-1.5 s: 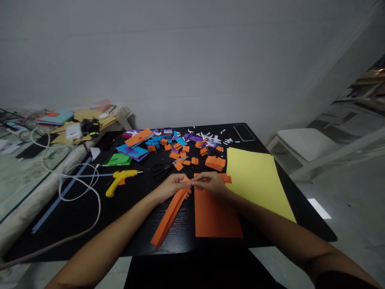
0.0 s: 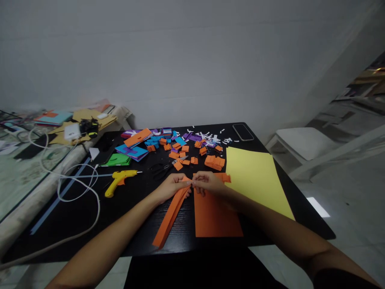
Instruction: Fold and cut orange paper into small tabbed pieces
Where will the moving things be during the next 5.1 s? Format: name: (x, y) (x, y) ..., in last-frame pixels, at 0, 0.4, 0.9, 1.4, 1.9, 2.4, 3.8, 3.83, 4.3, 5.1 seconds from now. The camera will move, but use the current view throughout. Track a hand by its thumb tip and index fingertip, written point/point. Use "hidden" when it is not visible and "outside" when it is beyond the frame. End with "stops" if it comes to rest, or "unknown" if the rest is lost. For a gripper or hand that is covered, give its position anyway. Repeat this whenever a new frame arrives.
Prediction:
long folded orange paper strip: (172, 213) (172, 214) (173, 212) (172, 208) (181, 188) (183, 187) (179, 198) (179, 198) (185, 183) (185, 170)
left hand: (193, 181)/(190, 186) (193, 180)/(190, 186) (193, 179)/(191, 185) (195, 182)/(193, 187) (193, 180)/(187, 185) (193, 180)/(189, 186) (195, 185)/(187, 190) (195, 186)/(186, 190) (193, 184)/(186, 187) (173, 161)/(169, 165)
right hand: (191, 183)/(193, 185) (191, 184)/(194, 185) (192, 183)/(195, 183) (191, 181)/(194, 184) (198, 167)/(201, 172) (193, 175)/(197, 181) (191, 182)/(194, 185) (191, 183)/(194, 185) (195, 174)/(198, 175) (196, 180)/(200, 181)

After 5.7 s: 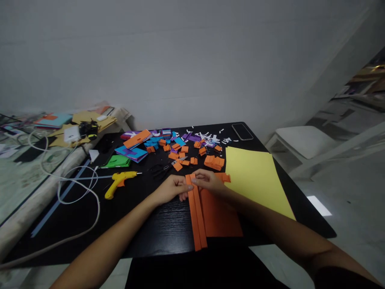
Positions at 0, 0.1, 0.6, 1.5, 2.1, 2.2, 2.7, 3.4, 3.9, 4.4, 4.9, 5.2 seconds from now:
long folded orange paper strip: (196, 210) (197, 210) (195, 210) (195, 208) (193, 210) (193, 210) (193, 209) (186, 204) (185, 204) (184, 202) (192, 204) (191, 201)
left hand: (195, 186)/(187, 193) (197, 188)/(189, 195) (197, 187)/(188, 194) (197, 182)/(190, 189) (200, 188)/(190, 192) (200, 188)/(190, 192) (199, 185)/(191, 191) (194, 182)/(195, 177) (193, 182)/(194, 176) (192, 182)/(193, 175) (195, 184)/(194, 177) (193, 182)/(193, 174)
right hand: (190, 181)/(191, 179) (190, 182)/(189, 177) (190, 180)/(190, 175) (192, 176)/(191, 173) (191, 177)/(192, 174) (191, 177)/(192, 174) (192, 175)/(193, 173) (194, 173)/(196, 171) stops

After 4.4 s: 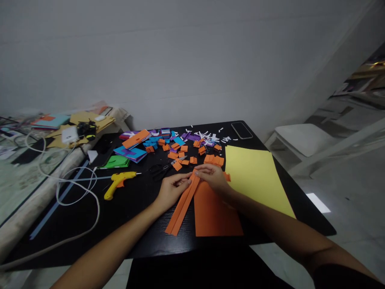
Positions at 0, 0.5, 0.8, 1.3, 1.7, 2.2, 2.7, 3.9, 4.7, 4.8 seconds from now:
long folded orange paper strip: (184, 202) (192, 204) (191, 201) (199, 208) (201, 211) (213, 201) stops

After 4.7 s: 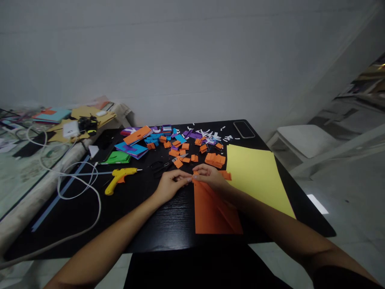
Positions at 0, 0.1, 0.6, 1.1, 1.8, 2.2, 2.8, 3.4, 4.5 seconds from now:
long folded orange paper strip: (215, 201) (215, 201) (215, 201) (215, 202) (212, 198) (209, 192) (205, 190) (197, 183) (187, 185)
left hand: (192, 179)/(192, 177) (192, 179)/(192, 177) (190, 175)/(190, 175) (191, 178)/(189, 183) (192, 176)/(188, 182) (190, 173)/(185, 180) (191, 174)/(187, 180) (184, 174)/(178, 179) (179, 191)/(184, 188)
right hand: (192, 177)/(194, 171) (192, 177)/(194, 171) (192, 176)/(194, 170) (190, 177)/(193, 172) (188, 182)/(188, 187) (187, 183)/(188, 188) (188, 180)/(187, 188) (191, 184)/(196, 192) (190, 189)/(189, 191)

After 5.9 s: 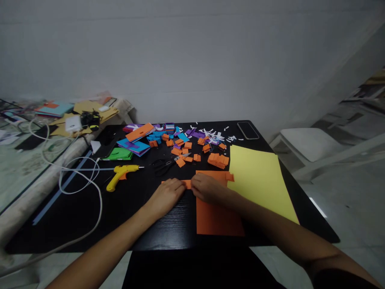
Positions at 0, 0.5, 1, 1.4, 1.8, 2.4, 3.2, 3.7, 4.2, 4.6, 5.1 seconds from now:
right hand: (192, 188)/(193, 190) (192, 188)/(193, 190) (192, 188)/(193, 190) (191, 188)/(192, 191) (192, 188)/(193, 191) (192, 187)/(192, 191) (193, 188)/(194, 191) (198, 186)/(199, 192) (201, 186)/(200, 192) (203, 187)/(201, 192) (204, 187)/(203, 195)

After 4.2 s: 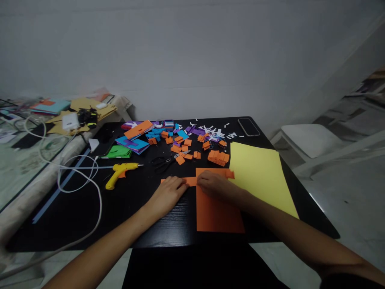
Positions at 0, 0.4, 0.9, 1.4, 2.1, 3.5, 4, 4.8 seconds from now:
right hand: (201, 184)/(200, 189) (203, 184)/(201, 189) (204, 185)/(203, 192) (204, 186)/(202, 192) (201, 187)/(196, 188) (208, 192)/(207, 184) (200, 196)/(193, 191) (190, 195)/(187, 184)

